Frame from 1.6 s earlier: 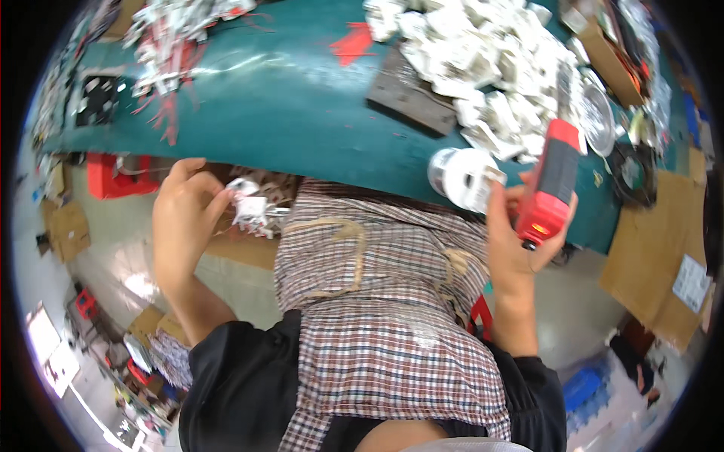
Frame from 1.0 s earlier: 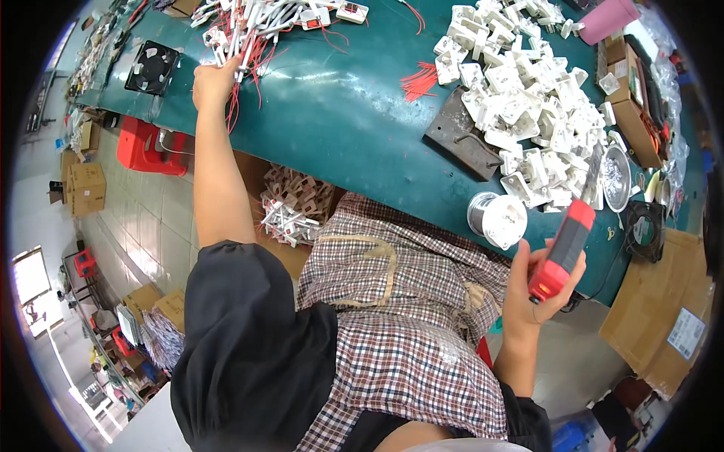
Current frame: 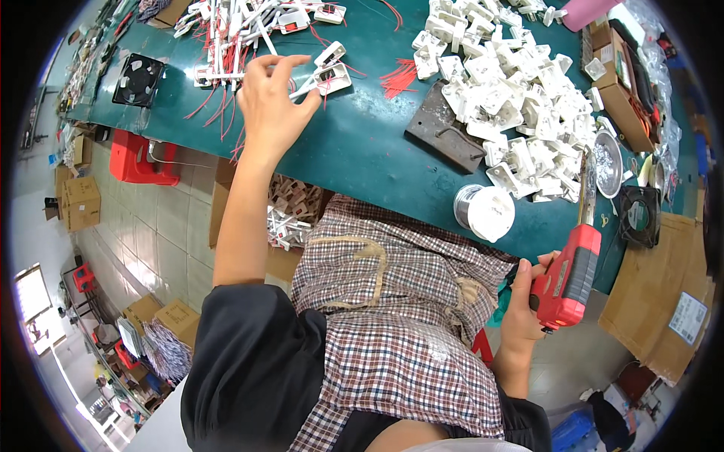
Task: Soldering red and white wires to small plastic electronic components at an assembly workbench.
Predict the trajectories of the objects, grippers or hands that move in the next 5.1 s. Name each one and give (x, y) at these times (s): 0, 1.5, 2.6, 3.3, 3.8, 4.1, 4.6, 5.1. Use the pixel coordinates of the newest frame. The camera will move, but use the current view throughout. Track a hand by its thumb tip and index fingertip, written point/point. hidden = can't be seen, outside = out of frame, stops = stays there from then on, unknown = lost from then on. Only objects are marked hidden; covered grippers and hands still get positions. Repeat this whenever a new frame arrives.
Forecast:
red soldering gun: (569, 273) (583, 246) (583, 265) (578, 269) (577, 276) (563, 333) (537, 336) (539, 334)
white switch housing with red wires: (326, 81) (493, 202) (490, 225) (467, 222) (451, 216) (457, 212) stops
white switch housing with red wires: (325, 59) (342, 64) stops
left hand: (316, 93)/(307, 64) (478, 214)/(501, 180) (481, 262)/(506, 207) (484, 254)/(484, 218) (466, 216)/(465, 202) (470, 209)/(467, 199) stops
right hand: (517, 267)/(526, 267) (494, 231)/(537, 211) (496, 255)/(544, 225) (499, 257)/(541, 233) (521, 268)/(545, 245) (509, 330)/(527, 308) (493, 339)/(502, 327) (493, 337)/(502, 327)

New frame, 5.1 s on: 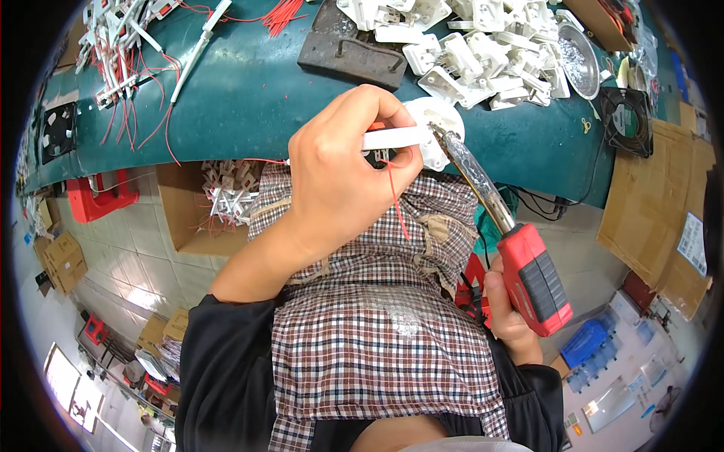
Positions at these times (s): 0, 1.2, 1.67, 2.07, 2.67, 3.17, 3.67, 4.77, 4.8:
red soldering gun: (531, 272) (537, 282) (536, 282) (532, 278) (534, 281) (533, 280) (577, 269) (568, 254) (568, 255)
right hand: (476, 281)/(484, 269) (483, 286)/(491, 272) (481, 284)/(488, 272) (478, 283)/(487, 271) (481, 283)/(490, 270) (480, 285)/(488, 273) (513, 268)/(530, 232) (428, 228)/(511, 182) (428, 228)/(513, 184)

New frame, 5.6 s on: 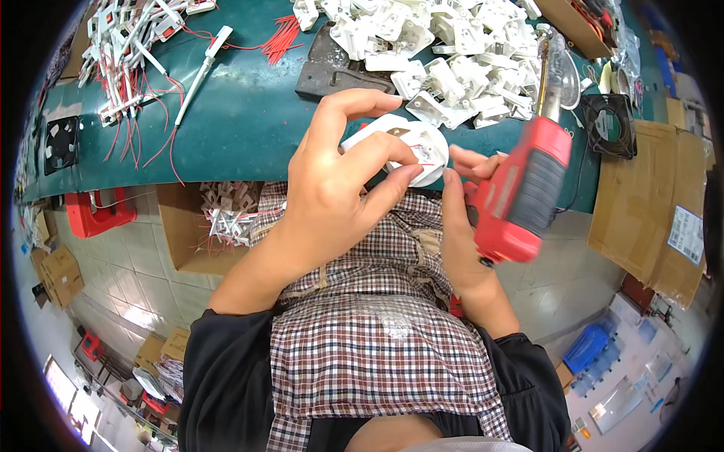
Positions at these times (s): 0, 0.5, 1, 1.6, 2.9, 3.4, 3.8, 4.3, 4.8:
red soldering gun: (524, 189) (514, 188) (558, 294) (540, 287) (543, 285) (552, 291) (544, 285) (585, 288) (493, 96)
white switch housing with red wires: (371, 136) (381, 142) (382, 146) (383, 150) (387, 159) (386, 158) (386, 158) (388, 157) (387, 151)
left hand: (404, 170)/(402, 161) (405, 167)/(398, 160) (407, 171)/(402, 164) (413, 171)/(407, 166) (417, 180)/(412, 171) (415, 180)/(411, 169) stops
right hand: (433, 181)/(486, 154) (430, 197)/(482, 168) (505, 298)/(516, 275) (493, 296)/(500, 280) (502, 284)/(511, 274) (509, 293)/(518, 280) (504, 283)/(514, 274) (529, 280)/(535, 272) (458, 114)/(512, 100)

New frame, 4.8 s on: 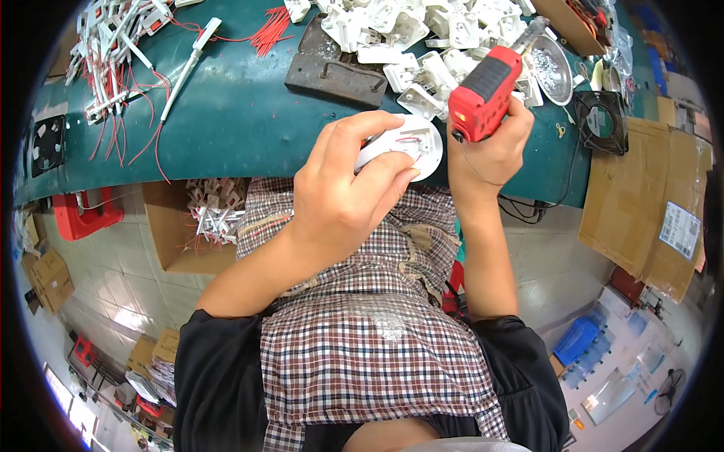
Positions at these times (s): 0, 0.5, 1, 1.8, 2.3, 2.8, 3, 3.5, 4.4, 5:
red soldering gun: (486, 90) (554, 140) (505, 142) (527, 181) (548, 163) (563, 172) (534, 167) (538, 191) (507, 282) (504, 278)
white switch housing with red wires: (379, 145) (388, 141) (193, 170) hidden hidden hidden hidden hidden hidden hidden
white switch housing with red wires: (203, 40) (203, 40) (203, 40) (176, 22) (397, 117) (393, 143) (364, 157) (369, 165) (379, 158) (376, 152)
white plastic plug base: (415, 145) (420, 145) (230, 191) hidden hidden hidden hidden hidden hidden hidden
white plastic plug base: hidden (485, 136) (429, 154) (417, 147) stops
left hand: (404, 170)/(403, 160) (411, 161)/(410, 156) (218, 198)/(209, 191) (180, 42)/(172, 32) (369, 145)/(378, 110) (405, 182)/(385, 136) (401, 178)/(379, 146) (388, 159)/(375, 145) (390, 152)/(380, 146) (393, 156)/(381, 144)
right hand: (451, 108)/(506, 95) (491, 132)/(530, 126) (445, 144)/(484, 130) (473, 172)/(522, 161) (421, 155)/(477, 122) (443, 163)/(497, 132) (421, 176)/(469, 137) (462, 189)/(495, 165) (457, 289)/(470, 265) (457, 281)/(467, 270)

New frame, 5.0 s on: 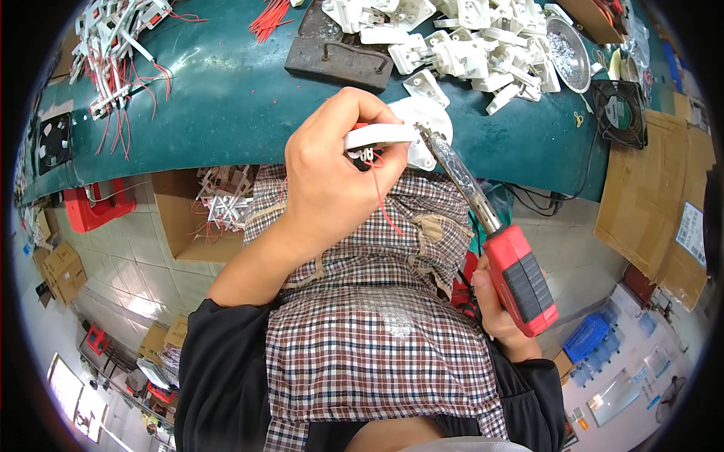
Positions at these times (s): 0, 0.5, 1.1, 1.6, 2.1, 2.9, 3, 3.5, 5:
red soldering gun: (517, 273) (519, 273) (522, 277) (520, 275) (551, 279) (558, 226) (551, 195) (520, 170) (541, 278)
white switch housing with red wires: (380, 137) (376, 135) (375, 133) (373, 132) (373, 131) (383, 123) (380, 131) (371, 113) (387, 118)
left hand: (400, 142)/(387, 129) (403, 140)/(387, 127) (401, 140)/(385, 128) (404, 140)/(388, 127) (401, 141)/(385, 128) (398, 147)/(395, 112) (387, 146)/(401, 93) (405, 147)/(401, 139) (409, 151)/(402, 148)
right hand: (468, 275)/(478, 264) (468, 278)/(475, 265) (470, 280)/(479, 265) (468, 277)/(476, 266) (483, 278)/(493, 266) (431, 204)/(485, 173) (440, 177)/(492, 149) (443, 158)/(488, 140) (501, 278)/(508, 270)

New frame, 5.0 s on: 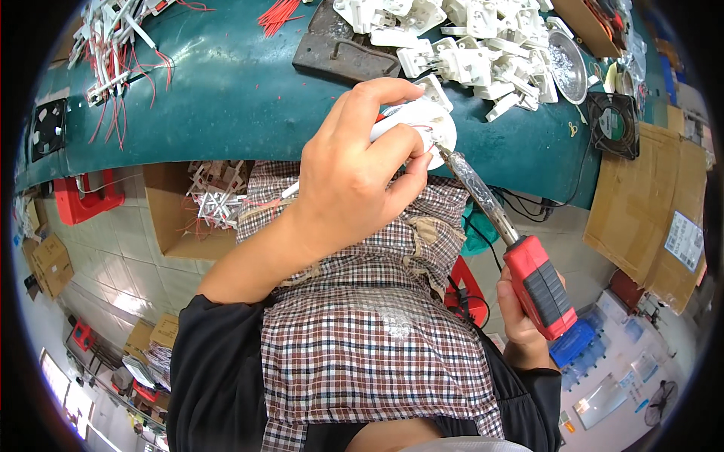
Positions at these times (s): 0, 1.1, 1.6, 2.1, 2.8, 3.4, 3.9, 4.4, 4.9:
red soldering gun: (535, 281) (541, 281) (593, 277) (532, 109) (588, 156) (467, 112) (521, 139) (551, 167) (566, 185)
white switch housing with red wires: (396, 119) hidden (400, 115) (389, 114) (368, 115) hidden hidden hidden hidden
white switch housing with red wires: hidden hidden hidden hidden hidden hidden hidden (143, 6) (307, 2)
white switch housing with red wires: hidden hidden hidden hidden hidden hidden hidden outside (237, 7)
white switch housing with red wires: hidden hidden hidden hidden hidden hidden (163, 1) (276, 30) (273, 29)
white plastic plug base: (431, 133) (431, 133) (431, 133) (431, 133) (421, 146) hidden hidden hidden hidden
white plastic plug base: hidden hidden hidden hidden (503, 135) (429, 137) stops
right hand: (496, 281)/(504, 272) (505, 279)/(517, 272) (543, 264)/(554, 243) (507, 115)/(545, 104) (501, 132)/(542, 117) (446, 132)/(482, 86) (472, 143)/(513, 117) (484, 166)/(525, 147) (489, 177)/(522, 153)

